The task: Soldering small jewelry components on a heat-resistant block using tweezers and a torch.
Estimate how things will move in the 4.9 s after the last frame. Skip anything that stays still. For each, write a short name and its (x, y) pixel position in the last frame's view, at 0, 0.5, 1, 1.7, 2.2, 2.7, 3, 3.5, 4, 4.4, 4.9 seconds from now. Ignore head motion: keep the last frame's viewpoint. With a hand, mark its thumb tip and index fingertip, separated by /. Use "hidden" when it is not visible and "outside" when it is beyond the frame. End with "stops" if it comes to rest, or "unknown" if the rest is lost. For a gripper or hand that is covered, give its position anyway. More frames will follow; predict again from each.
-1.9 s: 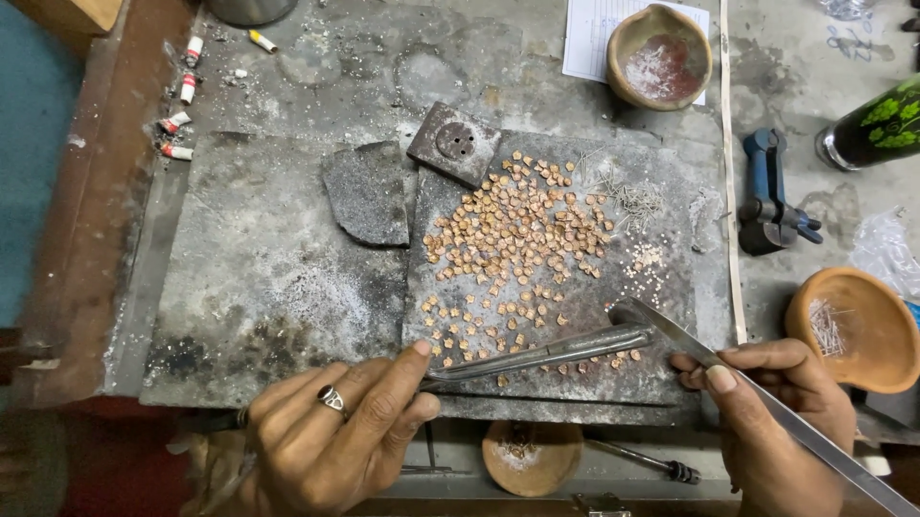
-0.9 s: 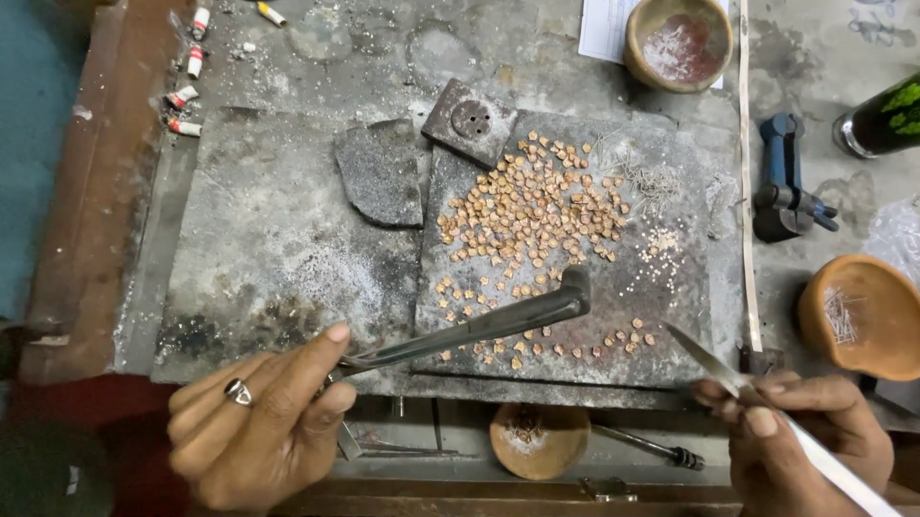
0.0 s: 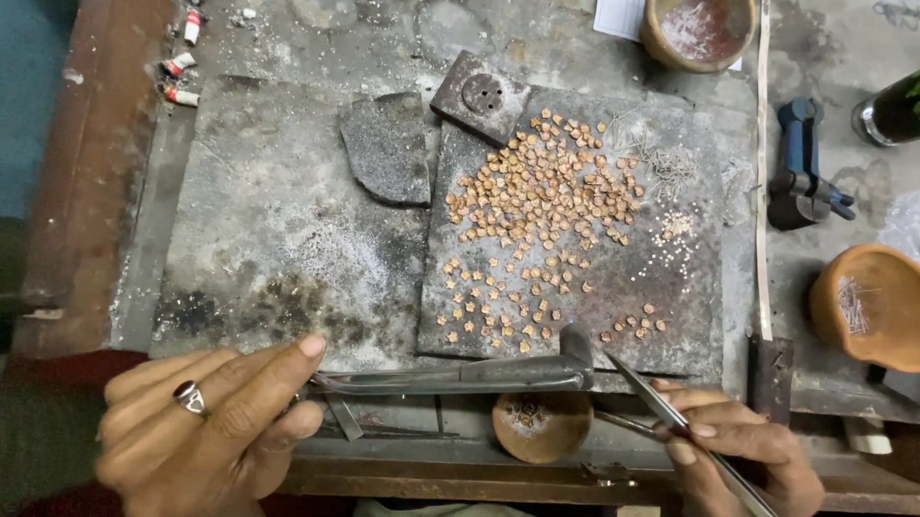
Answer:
metal soldering torch: (453, 379) (457, 383) (468, 390) (478, 391) (479, 391) (481, 390) (483, 389) (479, 386) (411, 351) (414, 335) (449, 350)
long steel tweezers: (690, 435) (676, 430) (679, 430) (678, 431) (676, 429) (678, 429) (675, 427) (674, 425) (701, 434) (709, 444) (854, 121)
left hand: (309, 411)/(313, 344) (323, 413)/(332, 348) (335, 418)/(344, 351) (347, 414)/(354, 354) (350, 416)/(357, 355) (351, 416)/(360, 353) (360, 416)/(364, 354) (351, 416)/(356, 353) (268, 397)/(248, 328) (270, 402)/(254, 324) (303, 414)/(298, 338)
right hand: (677, 447)/(700, 439) (657, 430)/(682, 430) (663, 434)/(688, 432) (663, 432)/(688, 431) (663, 433)/(686, 430) (663, 430)/(685, 429) (662, 430)/(683, 427) (657, 442)/(673, 419) (685, 442)/(706, 433) (806, 499)/(753, 465) (744, 153)/(727, 108)

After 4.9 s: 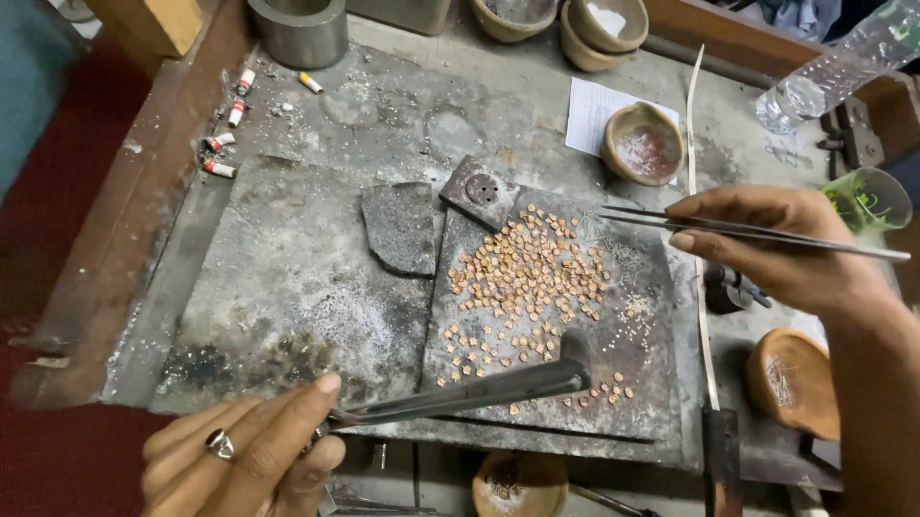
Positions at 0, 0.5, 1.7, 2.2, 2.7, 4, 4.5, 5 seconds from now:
metal soldering torch: (463, 396) (478, 400) (559, 382) (558, 379) (558, 381) (460, 425) (459, 420) (471, 418)
long steel tweezers: (755, 233) (757, 182) (742, 456) (739, 454) (734, 451) (636, 463) stops
left hand: (337, 450)/(331, 382) (356, 451)/(353, 382) (469, 411)/(459, 371) (471, 411)/(461, 364) (466, 414)/(460, 364) (344, 452)/(348, 391) (347, 448)/(349, 393) (358, 449)/(363, 393)
right hand: (681, 249)/(667, 215) (690, 219)/(665, 212) (684, 408)/(696, 412) (685, 408)/(695, 412) (681, 410)/(693, 411) (618, 463)/(630, 456) (610, 466)/(628, 461) (615, 465)/(628, 464)

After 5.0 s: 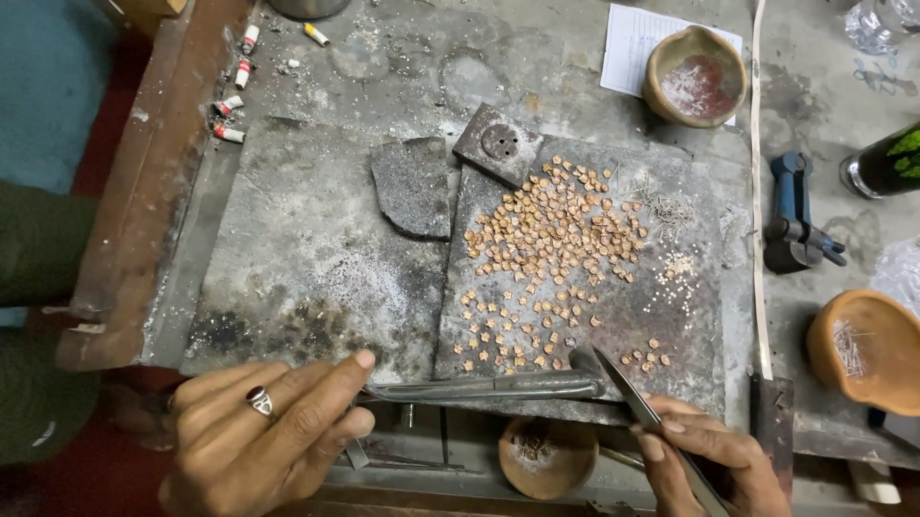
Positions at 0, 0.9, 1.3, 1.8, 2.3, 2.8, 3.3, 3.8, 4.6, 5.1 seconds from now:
metal soldering torch: (484, 388) (488, 383) (488, 383) (483, 380) (379, 344) (436, 348) (454, 361) (463, 360) (479, 372) (476, 372)
long steel tweezers: (667, 438) (663, 431) (663, 432) (664, 431) (698, 453) (840, 391) (808, 137) (821, 143) (848, 280) (857, 310)
left hand: (366, 417)/(371, 361) (375, 415)/(377, 357) (374, 416)/(379, 359) (362, 410)/(367, 355) (250, 408)/(239, 348) (314, 403)/(300, 339) (319, 420)/(315, 347) (338, 415)/(328, 348) (360, 414)/(353, 350) (356, 415)/(347, 352)
right hand: (649, 435)/(663, 436) (650, 432)/(665, 432) (649, 433)/(665, 434) (650, 431)/(666, 432) (687, 468)/(701, 456) (752, 363)/(759, 336) (720, 140)/(729, 144) (721, 147)/(737, 149) (771, 266)/(780, 267) (795, 287)/(811, 286)

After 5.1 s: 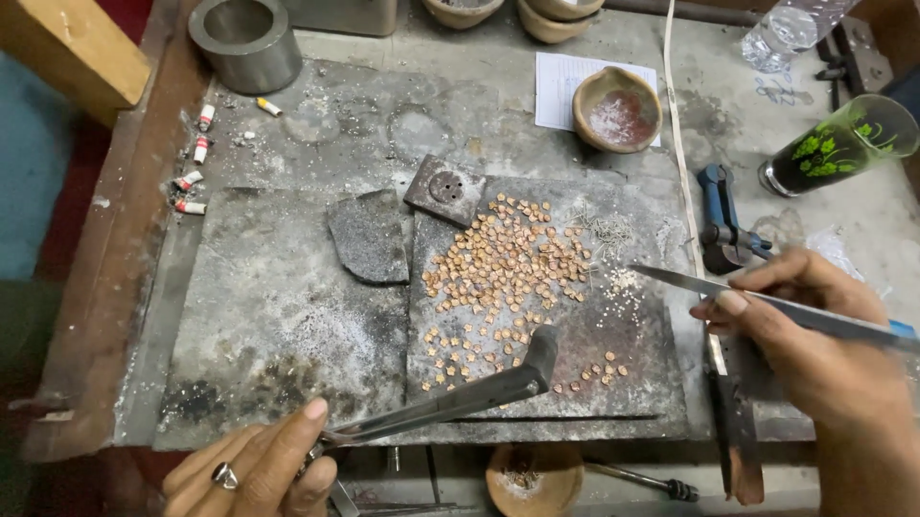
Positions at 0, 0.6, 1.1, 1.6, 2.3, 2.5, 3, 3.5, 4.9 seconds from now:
metal soldering torch: (438, 409) (430, 418) (440, 417) (442, 415) (452, 420) (448, 414) (450, 416) (449, 418) (500, 381)
long steel tweezers: (776, 306) (723, 420) (705, 416) (741, 405) (736, 395) (721, 413) (729, 401) (739, 409) (744, 411)
left hand: (326, 467)/(312, 406) (326, 461)/(318, 406) (335, 454)/(320, 403) (336, 464)/(324, 407) (348, 466)/(330, 408) (349, 457)/(329, 403) (345, 466)/(335, 404) (343, 467)/(329, 407) (402, 432)/(396, 381)
right hand: (722, 291)/(736, 289) (680, 394)/(700, 387) (661, 386)/(682, 380) (681, 358)/(697, 355) (678, 364)/(694, 352) (670, 399)/(687, 384) (670, 373)/(685, 358) (673, 383)/(688, 366) (685, 378)/(698, 377)

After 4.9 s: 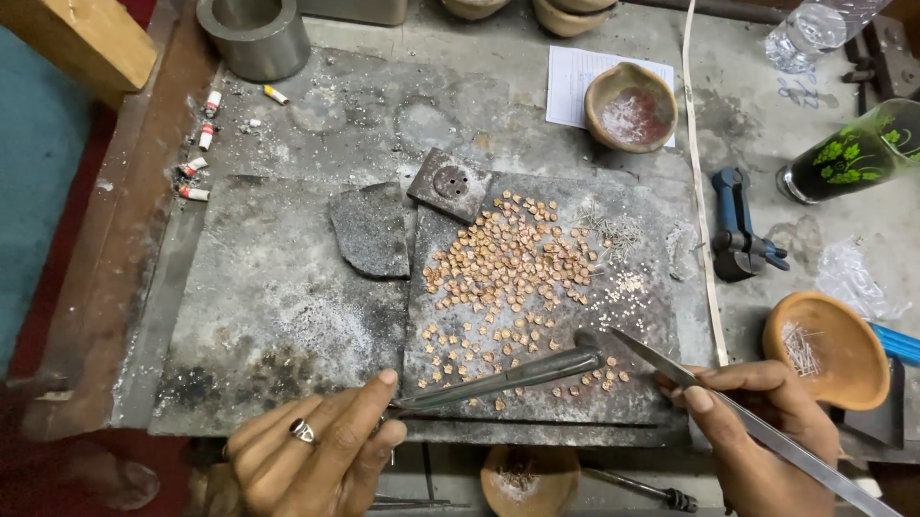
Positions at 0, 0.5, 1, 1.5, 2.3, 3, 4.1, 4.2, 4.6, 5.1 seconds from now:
metal soldering torch: (497, 382) (507, 373) (509, 372) (510, 374) (455, 377) (464, 443) (470, 439) stops
long steel tweezers: (750, 424) (742, 419) (741, 417) (745, 421) (743, 449) (678, 475) (673, 470) stops
left hand: (394, 429)/(391, 377) (413, 418)/(405, 372) (416, 418)/(408, 372) (418, 418)/(410, 372) (345, 437)/(335, 386) (349, 473)/(356, 414) (355, 471)/(359, 411) stops
right hand: (691, 386)/(704, 386) (680, 381)/(694, 379) (679, 381)/(694, 383) (679, 380)/(690, 377) (714, 432)/(728, 428) (663, 472)/(682, 473) (652, 467)/(670, 464) stops

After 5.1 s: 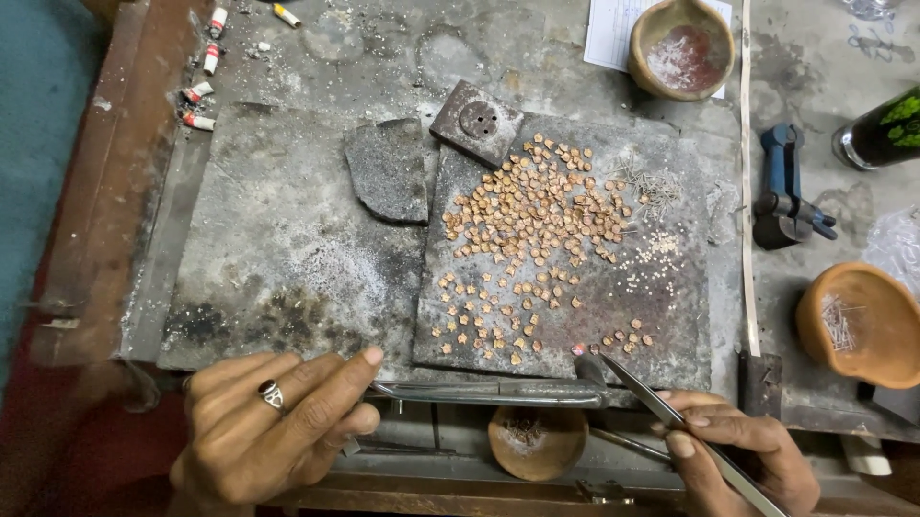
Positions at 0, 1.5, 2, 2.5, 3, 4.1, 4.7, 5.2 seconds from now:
metal soldering torch: (492, 392) (468, 358) (517, 342) (534, 336) (520, 340) (540, 337) stops
long steel tweezers: (694, 437) (819, 261) (800, 398) (797, 394) (812, 319) (780, 399) stops
left hand: (371, 417)/(378, 355) (349, 401)/(337, 339) (407, 382)/(398, 333) (429, 373)/(419, 321) (406, 382)/(400, 328) (435, 374)/(427, 321) stops
right hand: (672, 433)/(691, 431) (759, 280)/(741, 261) (728, 359)/(743, 362) (726, 351)/(742, 355) (739, 299)/(751, 312) (711, 348)/(737, 355) (706, 350)/(728, 354) (706, 349)/(729, 350)

